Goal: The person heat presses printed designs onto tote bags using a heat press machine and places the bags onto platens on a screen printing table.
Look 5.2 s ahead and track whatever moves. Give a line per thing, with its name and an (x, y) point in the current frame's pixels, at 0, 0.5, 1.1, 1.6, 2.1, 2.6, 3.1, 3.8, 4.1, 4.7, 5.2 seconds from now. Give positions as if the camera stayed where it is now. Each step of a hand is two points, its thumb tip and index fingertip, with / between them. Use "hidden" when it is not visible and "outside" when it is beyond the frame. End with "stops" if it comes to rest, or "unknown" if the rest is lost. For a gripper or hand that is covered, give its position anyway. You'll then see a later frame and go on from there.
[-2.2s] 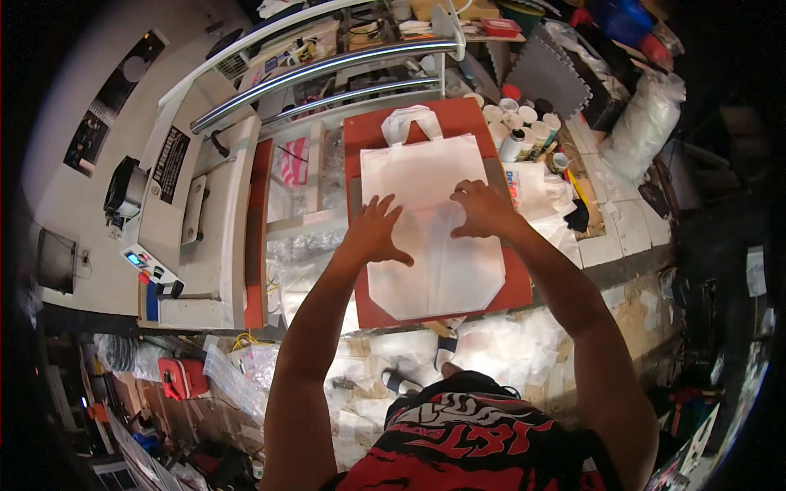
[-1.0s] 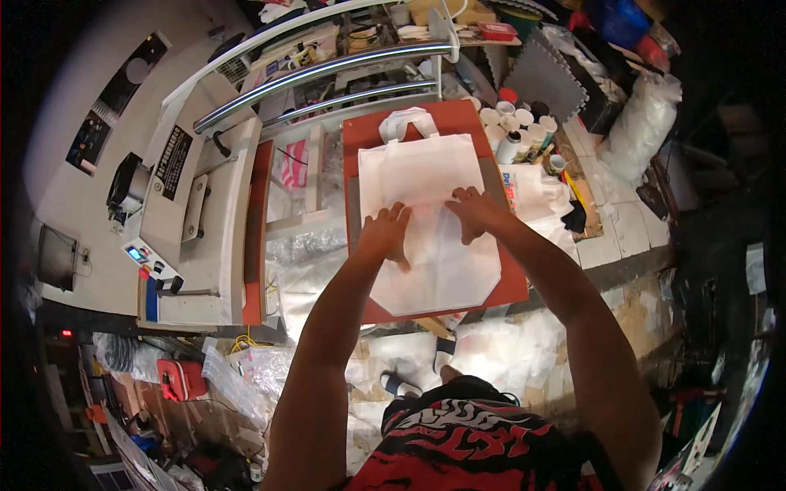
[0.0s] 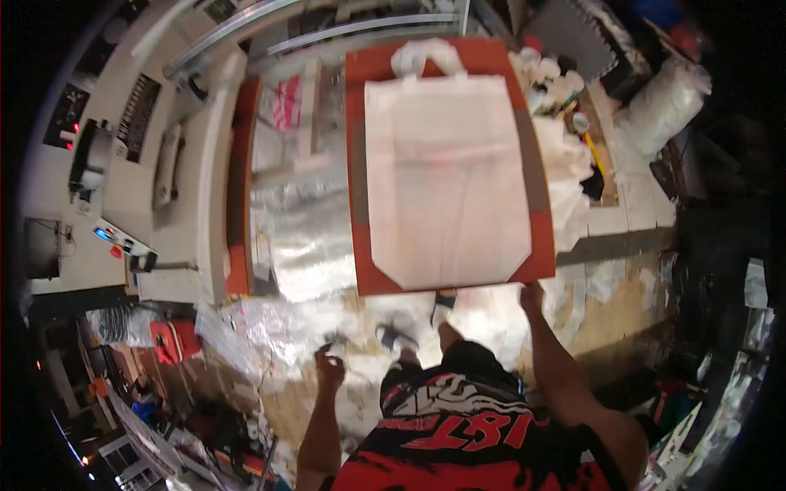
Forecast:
DepED logo transfer film: hidden hidden hidden (426, 360) (448, 167) (449, 166) (452, 167) (452, 167) (452, 167) hidden hidden
sliding heat press head with control box: (166, 178) (166, 178) (166, 178) (166, 178) (166, 178) (166, 178) (167, 174) (193, 150) (241, 151) (421, 123) (467, 134)
left hand: (330, 362)/(324, 349) (375, 427)/(373, 421) (376, 398)/(372, 389) (412, 370)/(399, 341) (397, 177)/(386, 163) (386, 205)/(383, 183) (165, 272)/(145, 263) (194, 258)/(185, 235) (233, 326)/(231, 308) (325, 408)/(323, 398) (304, 388)/(306, 382)
right hand: (520, 283)/(518, 277) (464, 272)/(468, 265) (462, 272)/(465, 266) (453, 328)/(451, 324) (511, 153)/(516, 138) (502, 199)/(505, 178) (590, 242)/(595, 236) (496, 252)/(505, 237) (285, 285)/(275, 253) (408, 221)/(412, 208) (350, 348)/(341, 338)

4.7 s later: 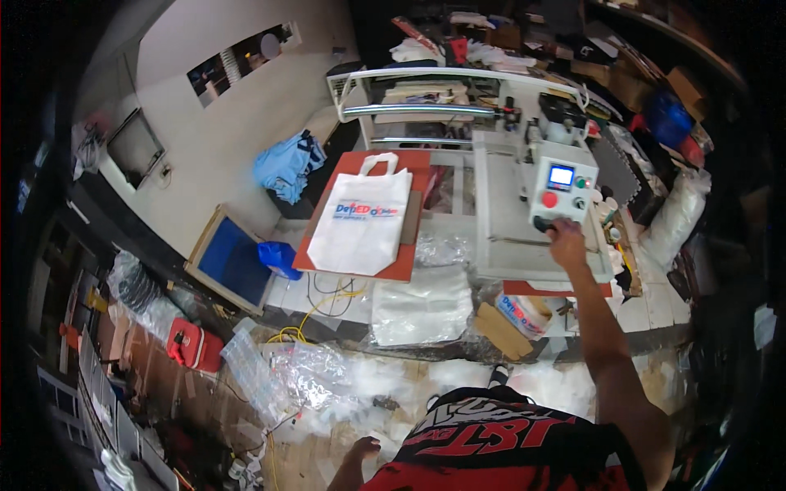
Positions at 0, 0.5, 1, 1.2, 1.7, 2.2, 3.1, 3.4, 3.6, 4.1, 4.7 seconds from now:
sliding heat press head with control box: (543, 203) (564, 213) (564, 213) (564, 213) (564, 213) (564, 213) (564, 213) hidden hidden hidden hidden
white tote bag with DepED logo: (362, 221) (362, 221) (362, 221) (362, 221) (362, 221) (358, 218) (513, 431) outside hidden hidden hidden
clear transfer backing film: (366, 211) (366, 211) (366, 211) (372, 206) (342, 270) (475, 438) hidden hidden hidden hidden hidden
left hand: (380, 446)/(378, 438) (366, 419)/(367, 416) (356, 418)/(358, 412) (338, 401)/(338, 397) (281, 359)/(281, 355) (326, 250)/(316, 244) (493, 428)/(504, 418) outside unknown
right hand: (552, 232)/(555, 226) (520, 295)/(521, 281) (430, 245)/(430, 235) (406, 209)/(408, 201) (350, 269)/(353, 268) (491, 429)/(497, 439) outside/(467, 469) outside unknown

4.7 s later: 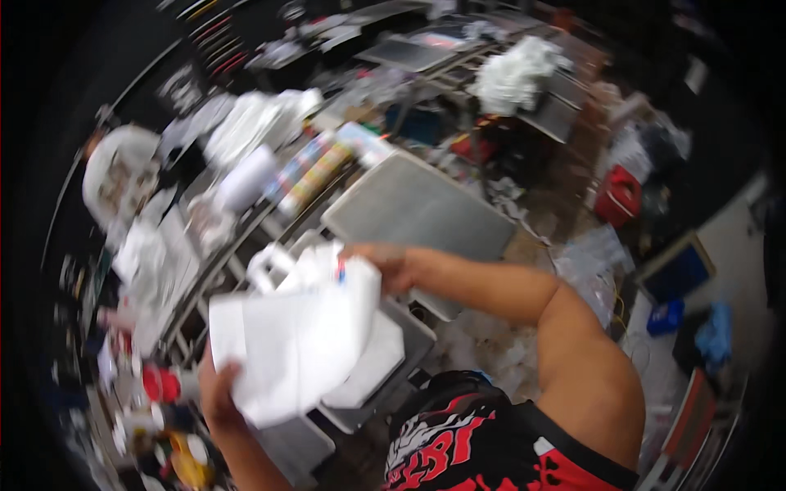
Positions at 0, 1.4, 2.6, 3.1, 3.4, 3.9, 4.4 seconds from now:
white tote bag with DepED logo: (295, 338) (333, 337) (318, 345) stops
left hand: (231, 370)/(219, 334) (337, 393)/(329, 393) outside outside outside outside outside
right hand: (336, 259)/(329, 276) (366, 289)/(368, 283) (497, 375)/(499, 372) (373, 449)/(375, 444) (332, 490)/(332, 482) outside outside

